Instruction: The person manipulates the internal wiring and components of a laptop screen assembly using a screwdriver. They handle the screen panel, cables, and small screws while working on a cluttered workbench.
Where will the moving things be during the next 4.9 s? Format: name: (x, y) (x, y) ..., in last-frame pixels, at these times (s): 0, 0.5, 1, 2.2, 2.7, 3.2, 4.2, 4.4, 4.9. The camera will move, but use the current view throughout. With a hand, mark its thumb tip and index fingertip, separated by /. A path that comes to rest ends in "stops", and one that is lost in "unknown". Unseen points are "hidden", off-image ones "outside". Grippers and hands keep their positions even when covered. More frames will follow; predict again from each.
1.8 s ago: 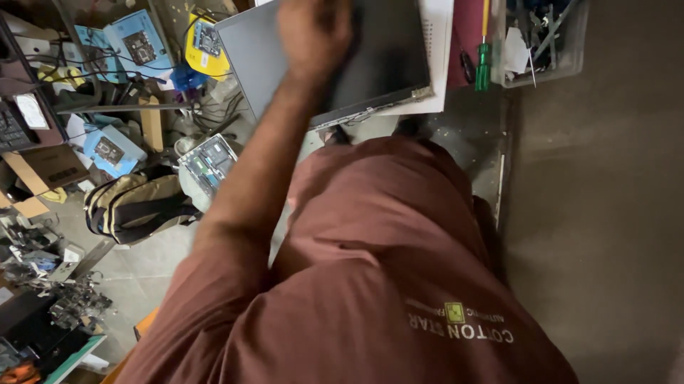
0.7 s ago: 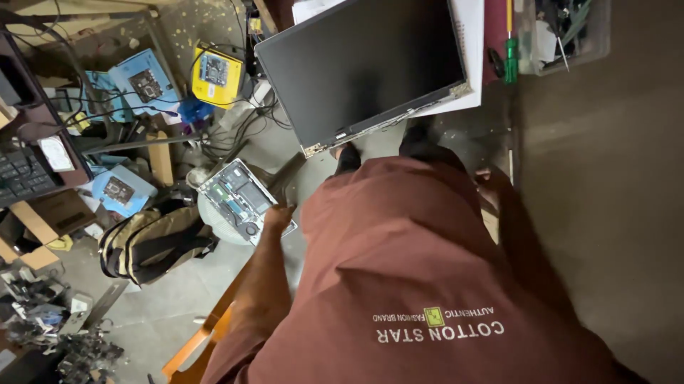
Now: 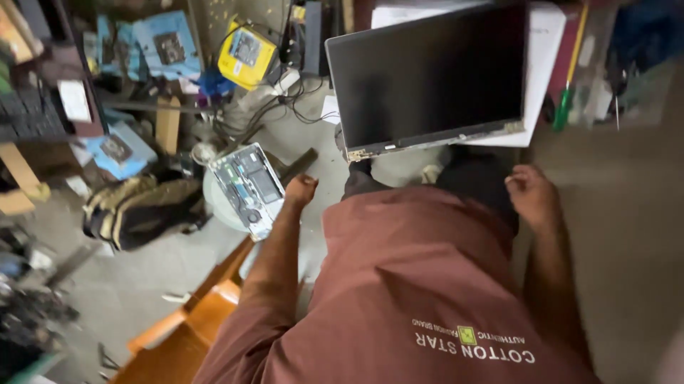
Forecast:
left hand: (320, 176)/(314, 179) (360, 238)/(355, 240) (372, 235)/(367, 233) (357, 203)/(353, 205) (320, 186)/(316, 185) (344, 146)/(327, 141) (352, 151)/(340, 145) (349, 149)/(338, 144) (351, 171)/(338, 168)
right hand: (505, 180)/(514, 170) (485, 193)/(484, 179) (482, 186)/(485, 167) (461, 159)/(473, 146) (490, 169)/(492, 166) (508, 149)/(538, 134) (531, 134)/(543, 133) (536, 135)/(544, 136) (591, 177)/(600, 177)

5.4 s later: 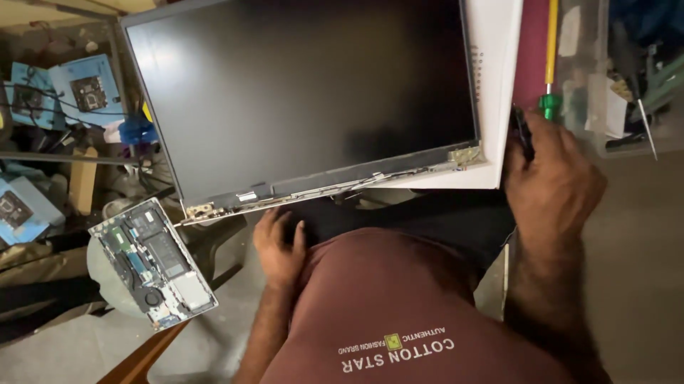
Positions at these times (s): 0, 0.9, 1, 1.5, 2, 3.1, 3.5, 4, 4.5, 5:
black-handled screwdriver with green collar: (522, 130) (457, 265) (459, 271) hidden hidden (550, 133) (542, 137) (538, 128) (539, 142) (537, 136)
left hand: (302, 223)/(287, 212) (390, 266)/(388, 258) (393, 265)/(390, 257) (296, 345)/(272, 280) outside/(377, 377) (406, 180)/(407, 151) (407, 178)/(409, 150) (402, 176)/(405, 153) stops
right hand: (515, 137)/(531, 108) (414, 284)/(435, 258) (406, 274)/(418, 260) (586, 256)/(590, 235) (585, 238)/(573, 212) (478, 138)/(499, 135) (469, 136)/(489, 136) (464, 140)/(484, 134) stops

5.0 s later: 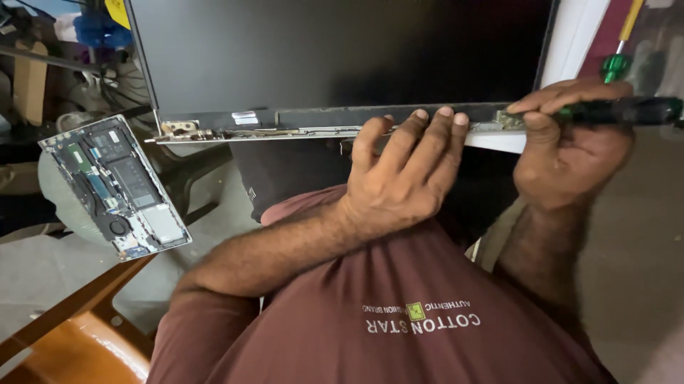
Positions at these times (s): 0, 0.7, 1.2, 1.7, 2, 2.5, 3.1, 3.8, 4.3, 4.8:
black-handled screwdriver with green collar: (604, 111) (610, 103) (616, 112) (606, 110) (614, 105) (610, 114) (608, 118) (609, 122) (616, 113) (604, 135)
right hand: (527, 102)/(548, 104) (533, 108)/(556, 99) (535, 106)/(559, 98) (530, 103)/(555, 98) (532, 101)/(550, 99) (533, 113)/(556, 105) (533, 113)/(557, 104) (535, 115)/(560, 106) (536, 117)/(556, 111) (534, 113)/(555, 116)

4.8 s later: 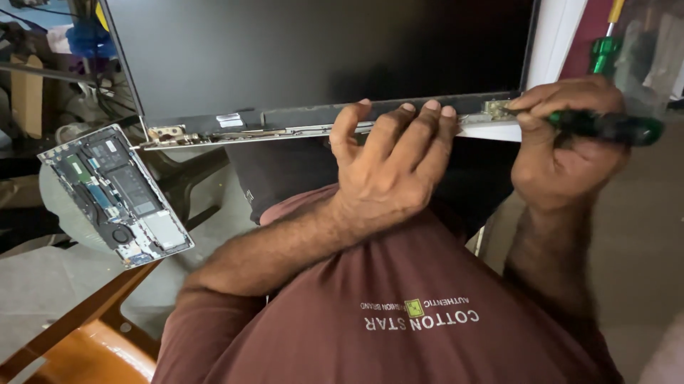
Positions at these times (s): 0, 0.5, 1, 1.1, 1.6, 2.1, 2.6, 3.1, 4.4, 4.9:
black-handled screwdriver with green collar: (588, 123) (583, 108) (602, 111) (597, 116) (611, 91) (589, 82) (588, 86) (604, 78) (581, 158) (604, 93)
right hand: (518, 104)/(539, 106) (510, 100)/(522, 108) (531, 103)/(551, 105) (528, 106)/(546, 107) (535, 98)/(549, 99) (522, 92)/(538, 96) (520, 95)/(533, 95) (531, 92)/(556, 89) (514, 119)/(534, 126) (518, 108)/(523, 107)

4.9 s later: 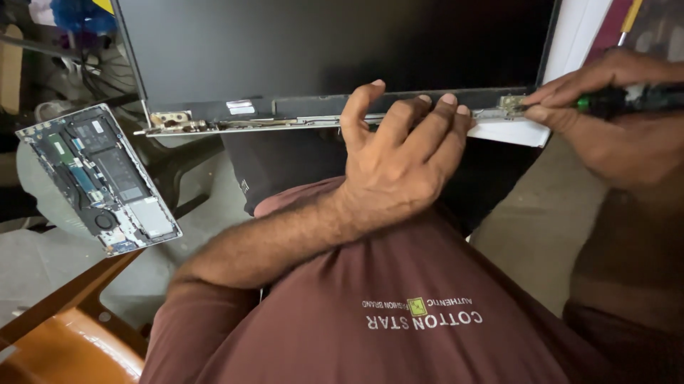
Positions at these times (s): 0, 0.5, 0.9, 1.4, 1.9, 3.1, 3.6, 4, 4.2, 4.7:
black-handled screwdriver with green collar: (615, 101) (572, 160) (576, 174) (586, 151) (591, 164) (624, 160) (614, 133) (605, 130) (618, 134) (623, 119)
left hand: (448, 127)/(459, 107) (449, 122)/(459, 105) (451, 128)/(461, 105) (452, 126)/(460, 104) (451, 124)/(461, 102) (449, 144)/(457, 120) (444, 143)/(460, 118) (442, 143)/(458, 118) (441, 144)/(457, 119) (438, 149)/(456, 118)
right hand: (528, 112)/(533, 111) (514, 109)/(530, 123) (522, 111)/(541, 130) (528, 103)/(544, 122) (532, 117)/(561, 132) (543, 120)/(573, 115) (541, 110)/(567, 112) (535, 110)/(560, 116) (541, 118)/(568, 118) (544, 114)/(563, 117)

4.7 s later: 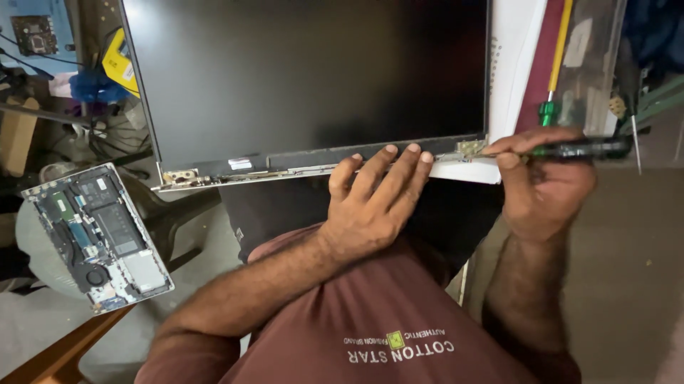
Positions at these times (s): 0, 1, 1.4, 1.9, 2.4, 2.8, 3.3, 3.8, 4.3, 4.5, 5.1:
black-handled screwdriver with green collar: (564, 151) (554, 158) (553, 159) (551, 158) (553, 153) (554, 154) (558, 157) (560, 158) (557, 159) (560, 163) (560, 139)

